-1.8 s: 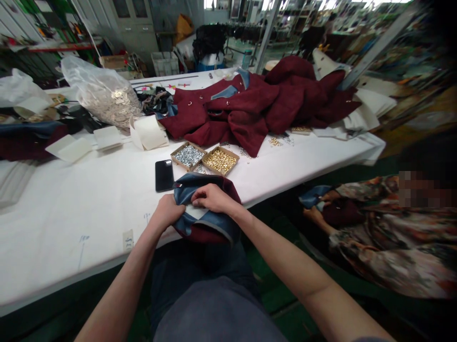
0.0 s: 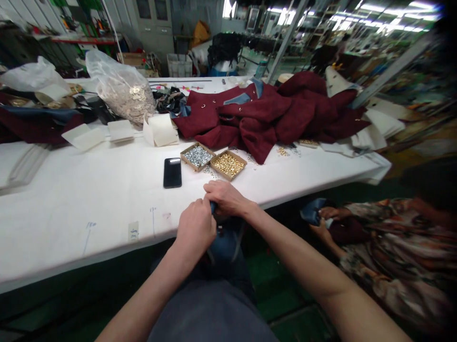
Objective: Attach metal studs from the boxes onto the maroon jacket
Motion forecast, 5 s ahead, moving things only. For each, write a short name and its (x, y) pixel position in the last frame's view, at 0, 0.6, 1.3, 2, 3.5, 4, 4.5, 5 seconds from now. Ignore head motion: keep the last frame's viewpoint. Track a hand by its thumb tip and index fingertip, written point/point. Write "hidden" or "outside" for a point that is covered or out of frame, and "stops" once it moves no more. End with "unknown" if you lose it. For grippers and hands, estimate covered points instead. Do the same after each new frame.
maroon garment piece with blue lining: (223, 233) (228, 246) (238, 224) (238, 230) (229, 259) (236, 260) (238, 245) (226, 220)
left hand: (208, 216)/(209, 209) (237, 226)/(236, 213) (234, 172)/(232, 164) (246, 155)/(244, 158) (230, 219)/(236, 225) (238, 229)/(249, 230) (221, 226)/(232, 210) (206, 226)/(204, 222)
right hand: (209, 203)/(211, 203) (237, 213)/(233, 209) (253, 210)/(246, 209) (256, 212)/(247, 210) (249, 226)/(240, 221) (253, 223)/(243, 221) (259, 201)/(249, 200) (240, 198)/(244, 201)

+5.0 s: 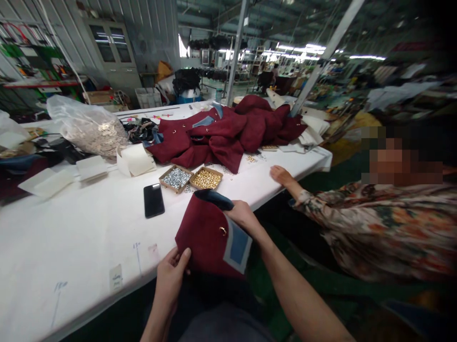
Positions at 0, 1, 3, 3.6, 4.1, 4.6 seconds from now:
maroon garment piece with blue lining: (211, 236) (206, 225) (210, 223) (212, 225) stops
left hand: (192, 248)/(191, 244) (192, 238)/(189, 230) (197, 212)/(181, 210) (209, 223)/(190, 223) (200, 224)/(188, 225) (189, 223)/(181, 219)
right hand: (222, 210)/(226, 212) (189, 224)/(191, 225) (197, 224)/(192, 218) (198, 221)/(198, 221) (201, 222)/(196, 225) (197, 227)/(190, 229)

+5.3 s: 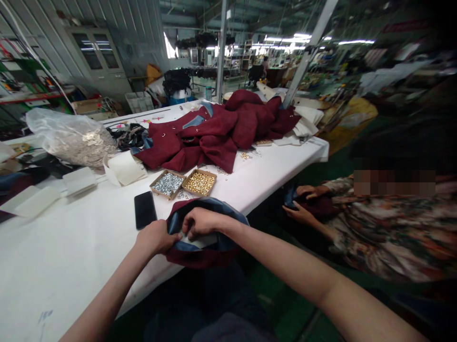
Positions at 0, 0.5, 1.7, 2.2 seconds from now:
left hand: (178, 235)/(167, 234) (168, 237)/(169, 239) (174, 244)/(171, 243) (180, 239)/(173, 238)
right hand: (191, 239)/(184, 234) (182, 220)/(182, 221) (171, 228)/(167, 228) (172, 224)/(169, 224)

